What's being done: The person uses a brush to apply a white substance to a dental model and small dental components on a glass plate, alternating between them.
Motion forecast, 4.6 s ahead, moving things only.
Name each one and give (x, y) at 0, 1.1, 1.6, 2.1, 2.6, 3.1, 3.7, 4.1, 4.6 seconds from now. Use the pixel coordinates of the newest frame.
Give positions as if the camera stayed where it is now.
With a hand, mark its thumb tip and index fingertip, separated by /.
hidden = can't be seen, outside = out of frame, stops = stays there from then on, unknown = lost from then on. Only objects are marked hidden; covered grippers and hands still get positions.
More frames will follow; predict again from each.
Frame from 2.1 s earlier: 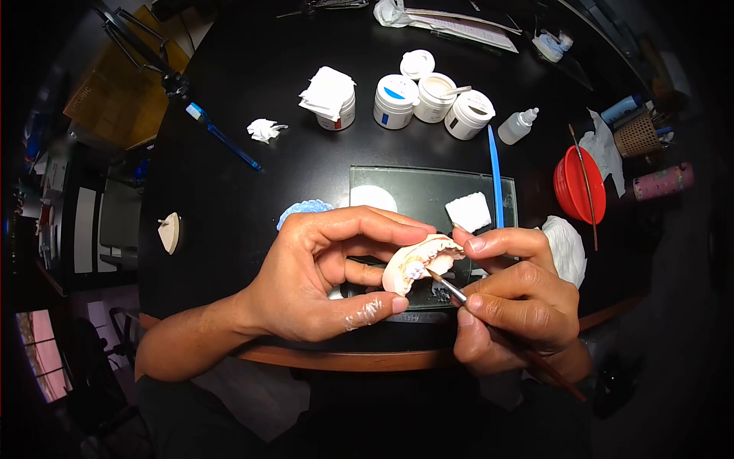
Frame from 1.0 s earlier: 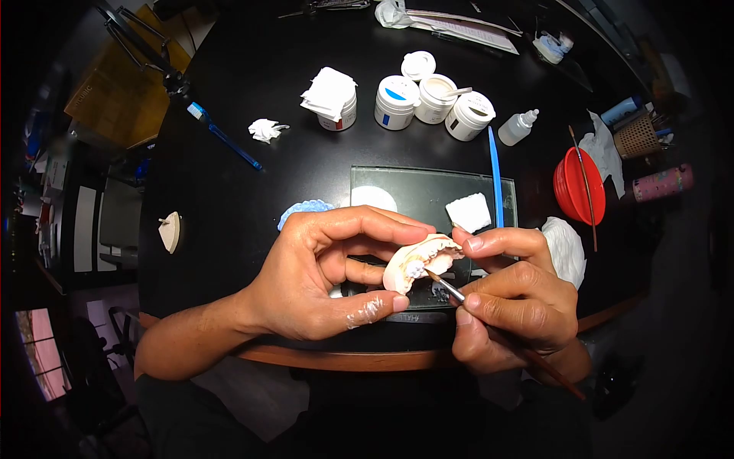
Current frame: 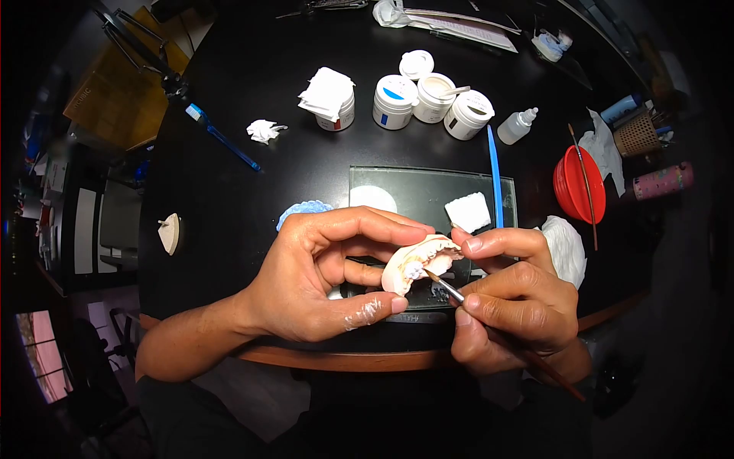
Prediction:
cream plaster dental model: (419, 259) (421, 256) (421, 257) (421, 257) (421, 261) (417, 272) (413, 271) (387, 249) (394, 248)
brown-handled brush with silver ferrule: (503, 334) (515, 329) (513, 330) (509, 330) (509, 333) (500, 341) (498, 351) (489, 353) (483, 352)
left hand: (398, 305)/(421, 236) (395, 292)/(421, 230) (397, 292)/(421, 228) (399, 293)/(423, 227) (396, 296)/(421, 225) (399, 317)/(433, 226) (396, 320)/(429, 233) (399, 300)/(364, 222) (398, 301)/(372, 225)
right hand: (455, 306)/(466, 305) (467, 299)/(478, 295) (465, 299)/(475, 294) (462, 299)/(469, 295) (466, 303)/(473, 299) (460, 312)/(463, 314) (454, 322)/(450, 324) (445, 327)/(449, 321) (430, 324)/(442, 318)

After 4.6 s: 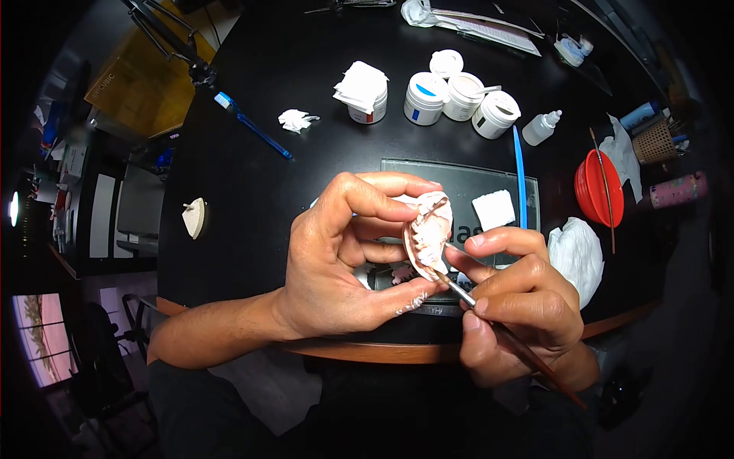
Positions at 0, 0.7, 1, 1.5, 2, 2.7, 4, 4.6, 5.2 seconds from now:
cream plaster dental model: (429, 235) (429, 233) (429, 234) (428, 235) hidden hidden (430, 233) (446, 244) (443, 243)
brown-handled brush with silver ferrule: (512, 340) (509, 337) (508, 336) (506, 336) (505, 336) (506, 336) (511, 334) (533, 317) (524, 322)
right hand: (460, 312)/(475, 303) (459, 309)/(473, 305) (458, 308)/(473, 306) (456, 308)/(469, 308) (454, 306)/(468, 307) (457, 305)/(472, 306) (462, 304)/(476, 304) (488, 294)/(498, 295) (479, 296)/(488, 294)

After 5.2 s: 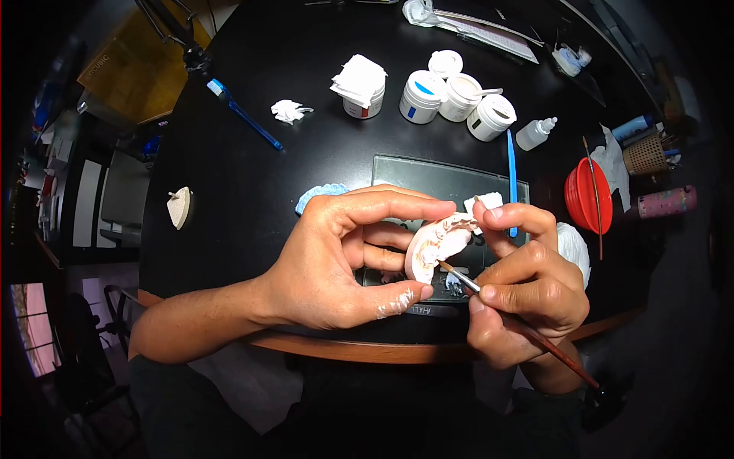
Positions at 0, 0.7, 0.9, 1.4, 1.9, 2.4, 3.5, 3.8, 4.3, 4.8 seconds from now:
cream plaster dental model: (438, 242) (437, 242) (437, 243) (437, 243) (425, 222) (426, 225) (426, 229) (428, 229) (427, 233) (427, 237)
brown-handled brush with silver ferrule: (518, 324) (516, 324) (517, 324) (515, 327) (547, 337) (534, 343) stops
left hand: (422, 294)/(451, 209) (422, 297)/(449, 210) (422, 297)/(450, 210) (422, 297)/(449, 208) (419, 273)/(419, 174) (421, 274)/(411, 172) (417, 279)/(415, 177) (417, 280)/(418, 178) (419, 282)/(437, 184) (421, 291)/(438, 191)
right hand: (473, 296)/(484, 295) (469, 295)/(482, 293) (469, 294)/(483, 294) (468, 299)/(481, 300) (522, 308)/(534, 311) (512, 310)/(521, 312) stops

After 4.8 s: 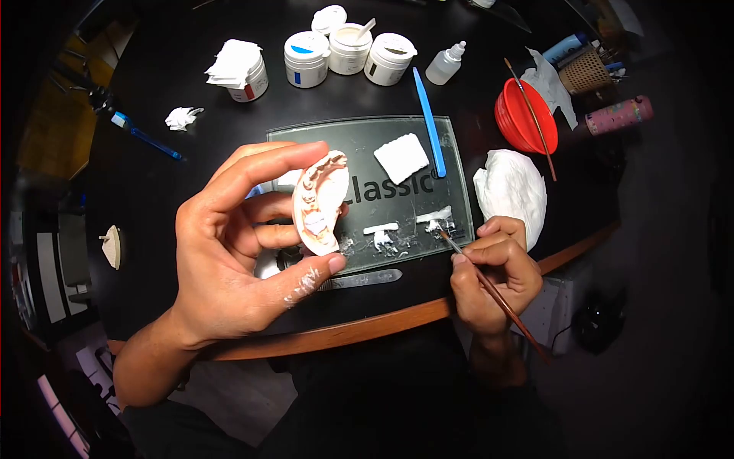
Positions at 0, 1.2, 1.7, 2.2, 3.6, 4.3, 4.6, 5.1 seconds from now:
cream plaster dental model: (320, 202) (322, 203) (320, 207) (321, 212) (332, 218) (332, 218) (332, 219) (338, 226)
brown-handled brush with silver ferrule: (492, 290) (490, 296) (472, 317) (407, 327) (407, 325) (406, 326) (406, 327) (411, 329)
left hand: (333, 263)/(318, 148) (332, 256)/(323, 151) (334, 262)/(330, 152) (339, 271)/(319, 158) (341, 281)/(337, 164) (340, 281)/(337, 164) (340, 281)/(337, 164) (340, 290)/(351, 174)
right hand: (462, 256)/(470, 261) (458, 261)/(468, 264) (442, 287)/(453, 278) (359, 293)/(373, 280) (362, 289)/(372, 292) (359, 289)/(371, 292) (359, 288)/(366, 293) (370, 299)/(371, 299)

